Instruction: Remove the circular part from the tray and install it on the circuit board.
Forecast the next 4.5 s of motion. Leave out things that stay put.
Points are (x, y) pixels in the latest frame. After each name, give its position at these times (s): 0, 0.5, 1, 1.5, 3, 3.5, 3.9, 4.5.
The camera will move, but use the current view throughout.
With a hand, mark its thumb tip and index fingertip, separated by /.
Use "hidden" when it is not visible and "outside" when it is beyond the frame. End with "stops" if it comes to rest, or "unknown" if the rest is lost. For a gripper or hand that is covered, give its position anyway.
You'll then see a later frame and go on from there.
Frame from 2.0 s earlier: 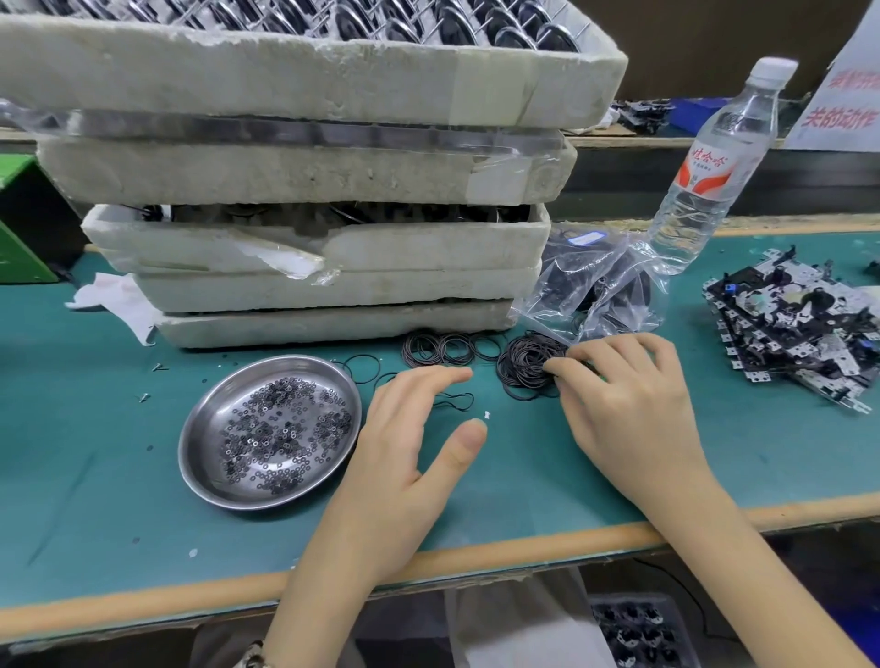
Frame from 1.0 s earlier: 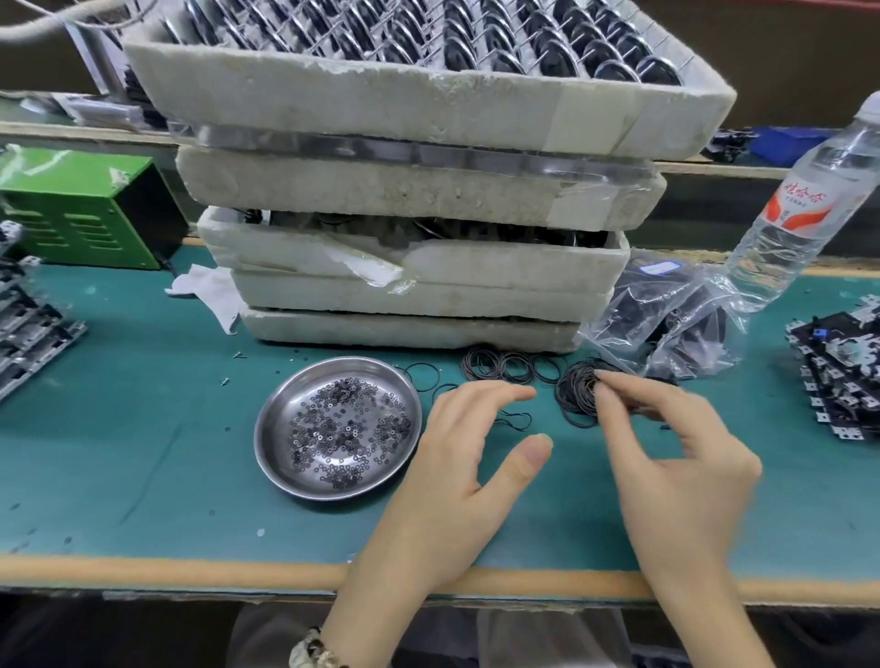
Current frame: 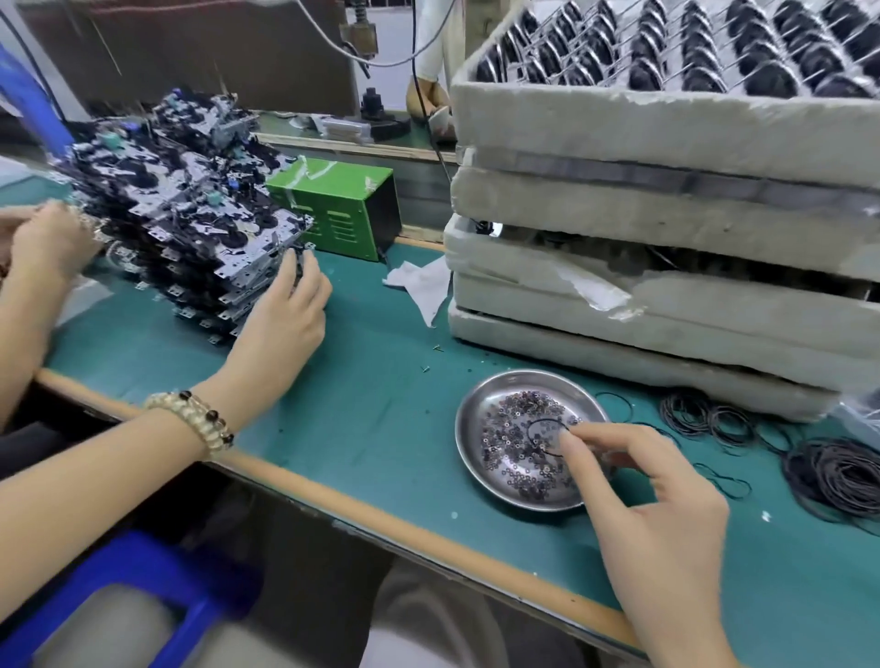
thin black rubber belt: (547, 437) (556, 437) (557, 439) (559, 436) (567, 440) (445, 441) (385, 471) (366, 488)
small bunch of cassette mechanisms: (227, 320) (215, 302) (222, 304) (217, 300) (310, 351) (310, 334) stops
tall stack of cassette mechanisms: (227, 262) (224, 248) (233, 244) (232, 245) (229, 249) (243, 252) stops
left hand: (307, 315)/(311, 282) (286, 304)/(278, 318) (298, 317)/(298, 311) (300, 304)/(291, 304) (366, 354)/(379, 327) (253, 218)/(235, 197) (249, 228)/(237, 221) (235, 223)/(244, 234)
right hand: (564, 444)/(565, 445) (573, 446)/(579, 432) (576, 447)/(577, 444) (578, 446)/(582, 432) (582, 447)/(590, 435) (461, 437)/(463, 442) (401, 464)/(400, 467) (380, 480)/(385, 484)

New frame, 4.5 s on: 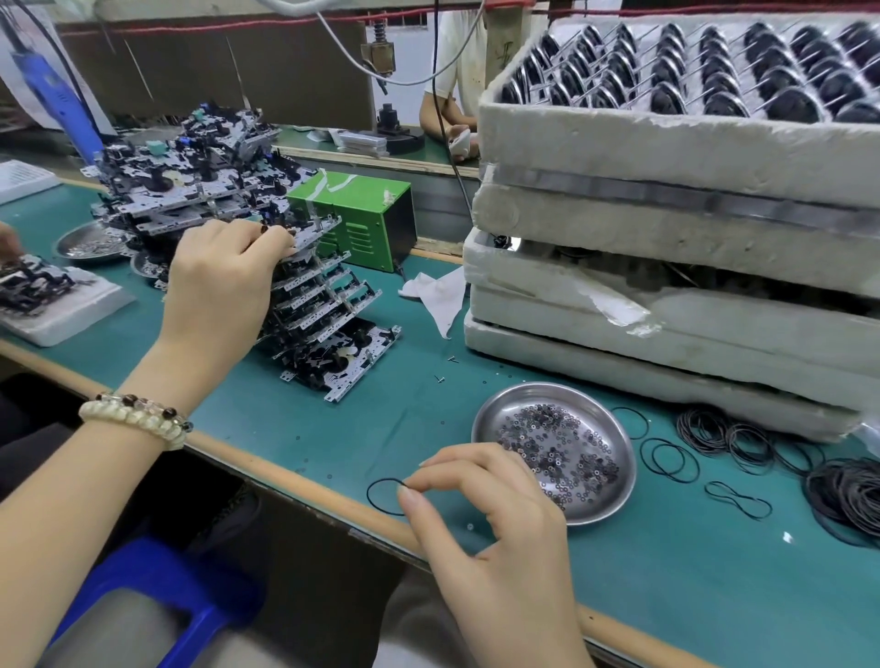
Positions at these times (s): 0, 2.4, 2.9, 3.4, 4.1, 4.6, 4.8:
thin black rubber belt: (388, 497) (379, 498) (393, 501) (355, 451) hidden hidden hidden
small bunch of cassette mechanisms: (334, 344) (334, 344) (334, 344) (334, 344) (345, 336) (354, 372) (366, 380)
tall stack of cassette mechanisms: (268, 262) hidden hidden (144, 333) (147, 325) (166, 331) (194, 332)
right hand: (401, 490)/(406, 495) (393, 491)/(398, 494) (405, 495)/(410, 498) (362, 431)/(365, 439) (289, 327)/(280, 315) (325, 338)/(324, 334) (340, 346)/(342, 343)

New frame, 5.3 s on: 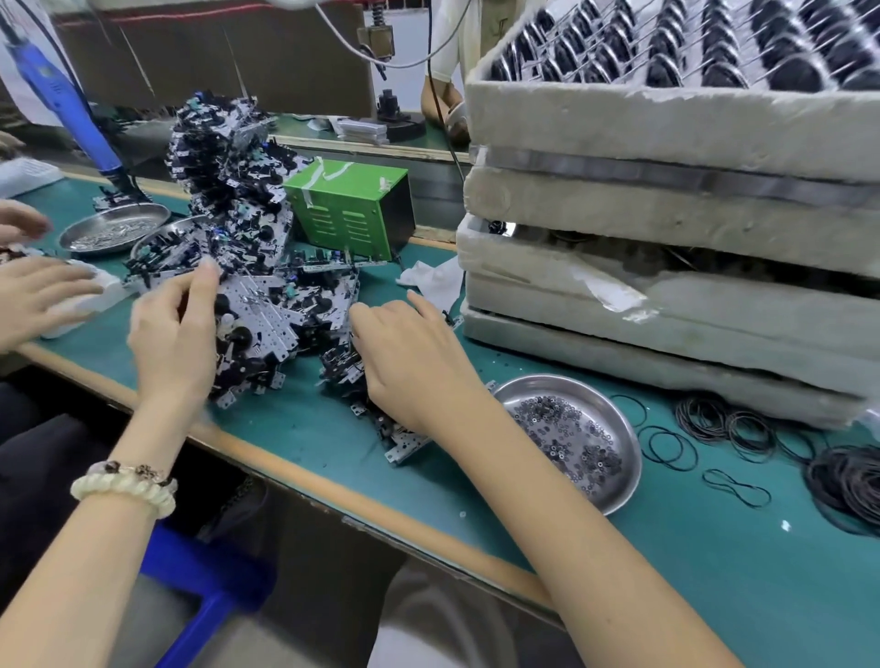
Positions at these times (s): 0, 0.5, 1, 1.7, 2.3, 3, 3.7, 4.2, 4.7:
thin black rubber belt: hidden hidden (622, 375) (687, 458) (697, 459) (781, 463) (861, 464) (852, 437) hidden
metal cassette mechanism board: hidden hidden hidden (356, 307) (386, 261) (618, 474) (792, 543) (777, 565) (777, 565)
small bunch of cassette mechanisms: (388, 393) (430, 385) stops
tall stack of cassette mechanisms: (254, 328) (266, 357) (330, 381) stops
left hand: (201, 259)/(210, 269) (234, 293)/(240, 286) (264, 336)/(220, 309) (378, 306)/(362, 321) (355, 203)/(356, 249) (583, 415)/(638, 437) (682, 512)/(713, 447) (741, 569)/(726, 618) unknown
right hand: (370, 341)/(366, 338) (358, 319)/(369, 330) (618, 390)/(621, 387) (704, 465)/(702, 463) (712, 464)/(717, 466) (797, 459)/(793, 462) (864, 453)/(849, 452) (839, 442)/(824, 429) unknown

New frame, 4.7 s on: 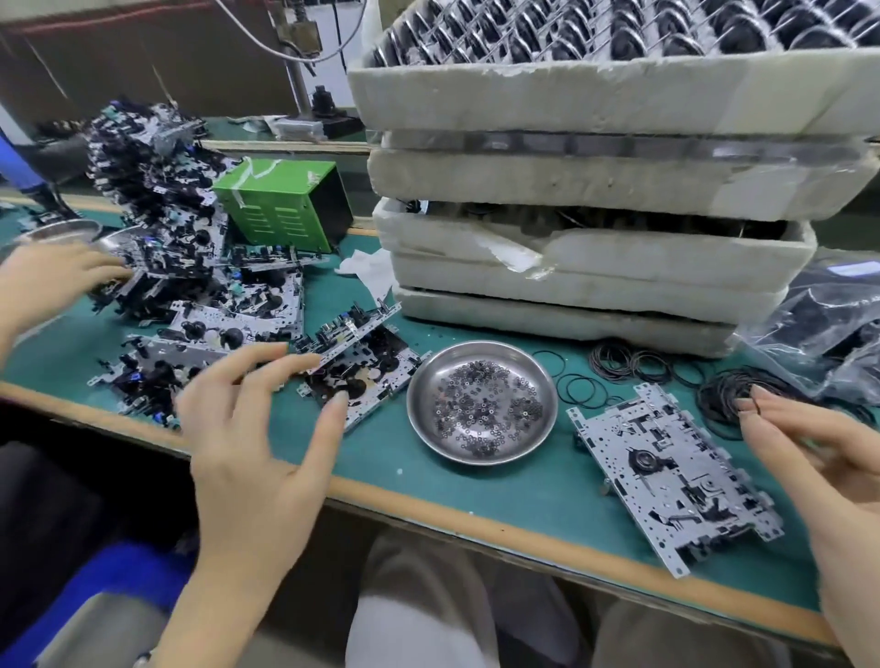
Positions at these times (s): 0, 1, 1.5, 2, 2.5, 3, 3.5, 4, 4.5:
metal cassette mechanism board: (172, 372) hidden hidden hidden (697, 444) (668, 465) stops

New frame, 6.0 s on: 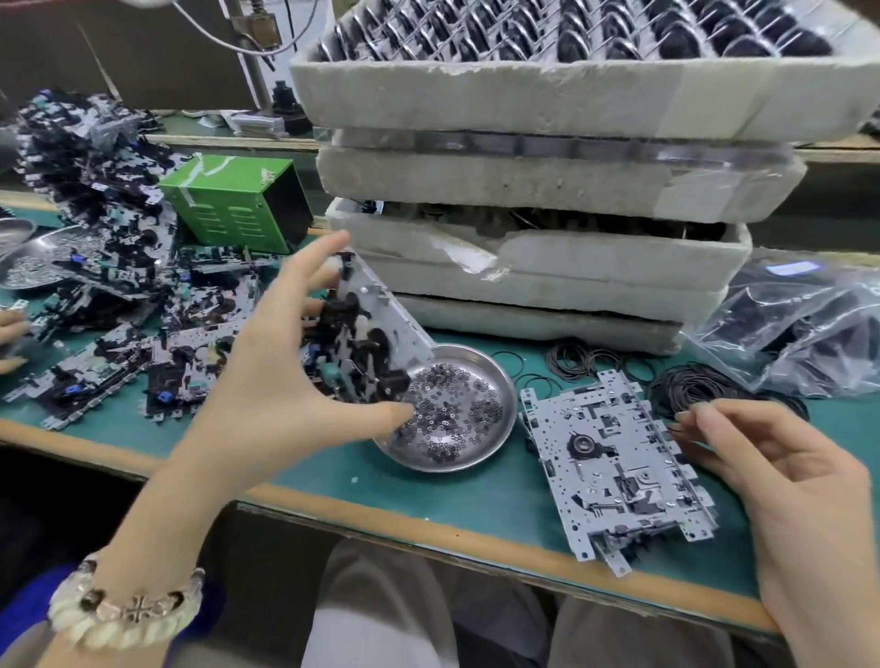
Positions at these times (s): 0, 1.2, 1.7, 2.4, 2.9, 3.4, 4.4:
thin black rubber belt: (686, 419) (681, 412) (695, 424) hidden hidden hidden (790, 383)
metal cassette mechanism board: (622, 554) (622, 554) (618, 540) (217, 320) (236, 300) hidden hidden
metal cassette mechanism board: (616, 463) hidden (632, 521) (217, 297) (237, 276) hidden hidden
metal cassette mechanism board: (364, 335) (624, 451) (618, 441) (208, 258) (233, 250) (216, 207) (560, 411)
left hand: (415, 425)/(360, 229) (654, 455)/(519, 344) unknown
right hand: (710, 417)/(699, 406) (701, 424)/(683, 423) (717, 429)/(698, 418) (266, 244)/(263, 245) (269, 232)/(263, 234) (300, 242)/(286, 253) (811, 379)/(810, 382)

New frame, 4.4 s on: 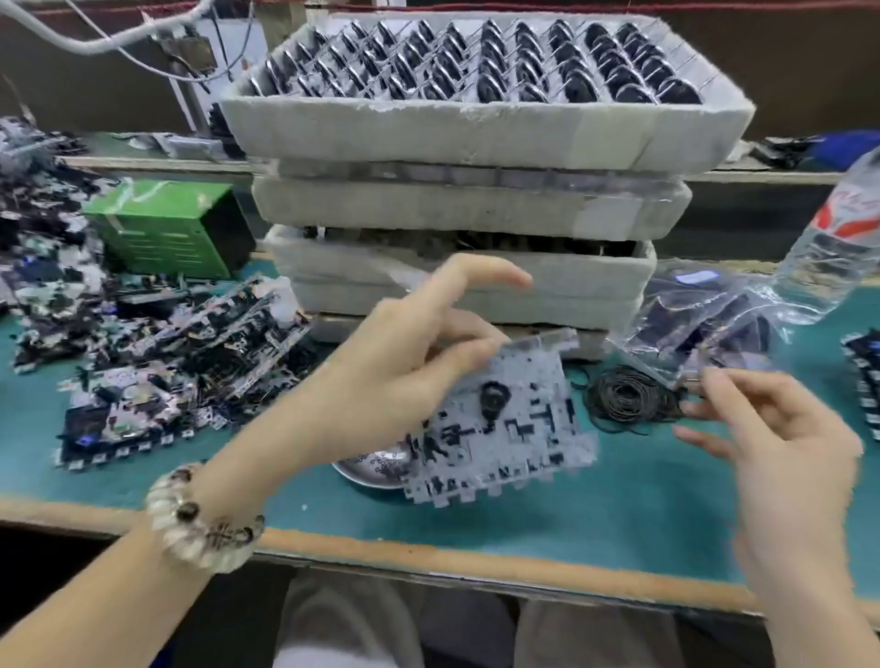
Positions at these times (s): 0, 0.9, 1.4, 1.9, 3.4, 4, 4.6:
thin black rubber belt: (694, 379) (700, 397) (701, 397) (697, 391) (589, 425) (560, 439) hidden
metal cassette mechanism board: (498, 420) (592, 479) stops
round metal flywheel: hidden hidden hidden (585, 330) (584, 427) (559, 441) (568, 455)
left hand: (488, 342)/(525, 289) outside/(519, 19) unknown
right hand: (710, 374)/(709, 377) (704, 405)/(705, 407) (712, 401)/(712, 405) (714, 391)/(701, 388) (591, 413)/(641, 433) (571, 445)/(611, 443) (573, 470)/(624, 454)

